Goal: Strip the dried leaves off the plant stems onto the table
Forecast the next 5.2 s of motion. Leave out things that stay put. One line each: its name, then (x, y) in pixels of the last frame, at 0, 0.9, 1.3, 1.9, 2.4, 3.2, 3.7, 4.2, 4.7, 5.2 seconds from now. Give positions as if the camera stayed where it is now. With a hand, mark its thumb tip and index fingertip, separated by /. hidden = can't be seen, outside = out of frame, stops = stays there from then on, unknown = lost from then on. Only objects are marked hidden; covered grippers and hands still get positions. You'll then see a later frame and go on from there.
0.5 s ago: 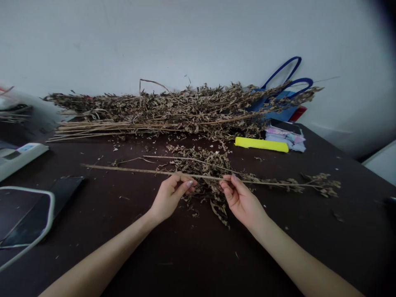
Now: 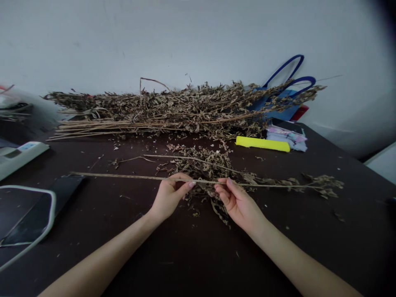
long dried plant stem with leafy tip: (202, 181) (202, 181) (191, 183) (185, 187) (195, 180) (196, 171) (196, 173) (199, 164) (193, 168) (183, 174)
left hand: (194, 183)/(194, 185) (195, 186)/(193, 174) (195, 185)/(198, 183) (198, 189)/(195, 194) (191, 185)/(191, 190) (182, 170)/(185, 170) (182, 171)/(183, 172) (172, 163)/(174, 164) (174, 163)/(176, 162) (185, 173)/(187, 177)
right hand: (227, 180)/(222, 180) (226, 181)/(221, 180) (224, 184)/(219, 180) (222, 185)/(219, 183) (228, 179)/(226, 178) (225, 188)/(223, 177) (234, 176)/(230, 179) (227, 183)/(223, 177) (238, 174)/(236, 172) (231, 180)/(229, 180)

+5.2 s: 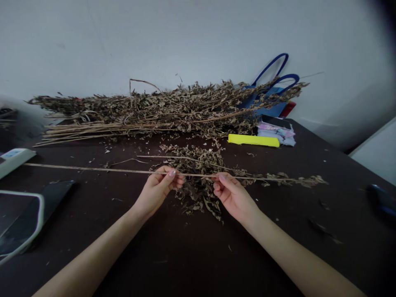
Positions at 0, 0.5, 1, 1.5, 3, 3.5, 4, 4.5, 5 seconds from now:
long dried plant stem with leafy tip: (173, 173) (172, 172) (162, 165) (159, 160) (154, 157) (160, 169) (159, 165) (158, 160) (161, 167)
left hand: (175, 172)/(177, 176) (174, 172)/(176, 175) (163, 163)/(162, 167) (155, 158)/(156, 161) (150, 156)/(149, 160) (174, 171)/(176, 166) (178, 166)/(179, 168) (175, 158)/(175, 161) (181, 168)/(182, 170)
right hand: (220, 176)/(219, 176) (217, 180)/(217, 182) (209, 189)/(206, 182) (296, 210)/(292, 198) (240, 159)/(234, 154) (230, 173)/(225, 172) (227, 173)/(217, 173) (212, 172)/(205, 170) (199, 175)/(194, 174)

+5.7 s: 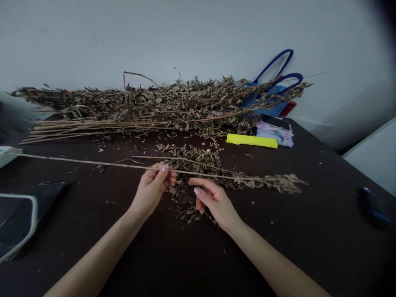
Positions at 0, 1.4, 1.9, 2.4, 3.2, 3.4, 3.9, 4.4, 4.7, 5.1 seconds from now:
long dried plant stem with leafy tip: (156, 169) (144, 166) (144, 165) (145, 167) (133, 159) (134, 158) (136, 157) (139, 153) (141, 152) (145, 151)
left hand: (168, 168)/(170, 171) (157, 163)/(158, 168) (159, 164)/(159, 168) (163, 166)/(165, 170) (145, 155)/(148, 161) (145, 154)/(148, 160) (147, 155)/(149, 162) (171, 170)/(173, 166) (174, 173)/(177, 174) (173, 173)/(177, 173)
right hand: (196, 190)/(190, 184) (222, 175)/(218, 167) (220, 177)/(212, 170) (222, 177)/(217, 176) (226, 186)/(219, 179) (250, 171)/(245, 163) (235, 173)/(228, 163) (209, 193)/(208, 200) (208, 199)/(200, 199) (206, 201)/(196, 203)

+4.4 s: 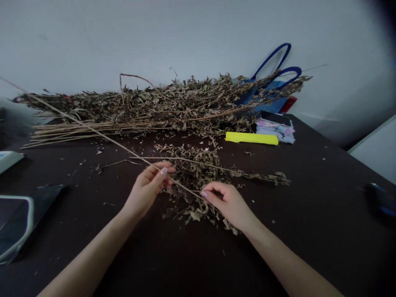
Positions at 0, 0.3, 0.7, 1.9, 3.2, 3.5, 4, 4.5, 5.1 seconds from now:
long dried plant stem with leafy tip: (133, 153) (135, 152) (139, 150) (133, 145) (116, 144) (121, 146) (126, 141) (131, 144) (153, 161)
left hand: (166, 170)/(169, 166) (169, 173)/(173, 174) (168, 172)/(172, 173) (167, 175)/(172, 175) (143, 160)/(147, 161) (151, 164)/(154, 165) (161, 171)/(163, 173) (167, 173)/(168, 178) (186, 189)/(184, 184)
right hand: (206, 193)/(204, 199) (205, 198)/(197, 198) (203, 201)/(193, 203) (204, 203)/(195, 207) (221, 178)/(214, 177) (219, 181)/(211, 179) (205, 206)/(193, 202) (196, 214)/(194, 212) (195, 207)/(196, 209)

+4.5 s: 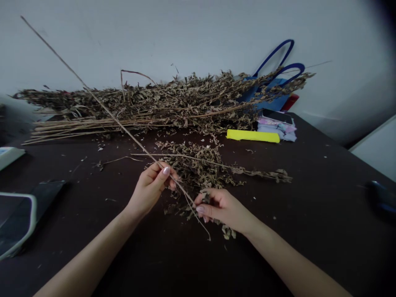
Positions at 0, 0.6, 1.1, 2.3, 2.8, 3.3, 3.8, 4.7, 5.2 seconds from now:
long dried plant stem with leafy tip: (133, 139) (156, 156) (151, 151) (151, 157) (149, 152) (144, 153) (132, 157) stops
left hand: (170, 169)/(171, 173) (188, 185)/(186, 180) (189, 185)/(188, 182) (190, 188)/(187, 188) (193, 190)/(188, 189) (192, 189)/(188, 190) (191, 189)/(190, 193) (187, 185)/(185, 189) (187, 185)/(187, 190)
right hand: (199, 210)/(197, 208) (197, 203)/(198, 205) (199, 200)/(201, 202) (210, 182)/(203, 188) (201, 199)/(203, 200) (203, 192)/(206, 198) (205, 192)/(208, 196) (214, 180)/(215, 186) (205, 200)/(202, 189)

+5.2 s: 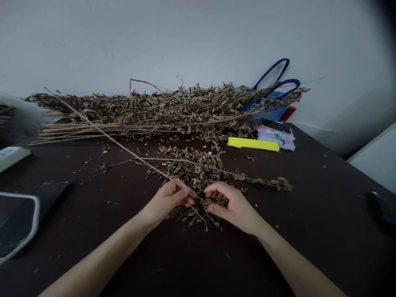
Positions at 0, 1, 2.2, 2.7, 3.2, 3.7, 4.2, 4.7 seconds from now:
long dried plant stem with leafy tip: (141, 159) (139, 157) (141, 157) (142, 154) (137, 153) (132, 151) stops
left hand: (191, 189)/(190, 194) (191, 188)/(191, 194) (190, 188)/(190, 193) (192, 190)/(191, 195) (189, 188)/(187, 192) (185, 184)/(185, 188) stops
right hand: (208, 205)/(205, 194) (207, 204)/(206, 202) (211, 205)/(208, 205) (213, 198)/(211, 202) (220, 186)/(215, 185) (213, 201)/(209, 207) (221, 196)/(220, 201) (225, 197)/(219, 202)

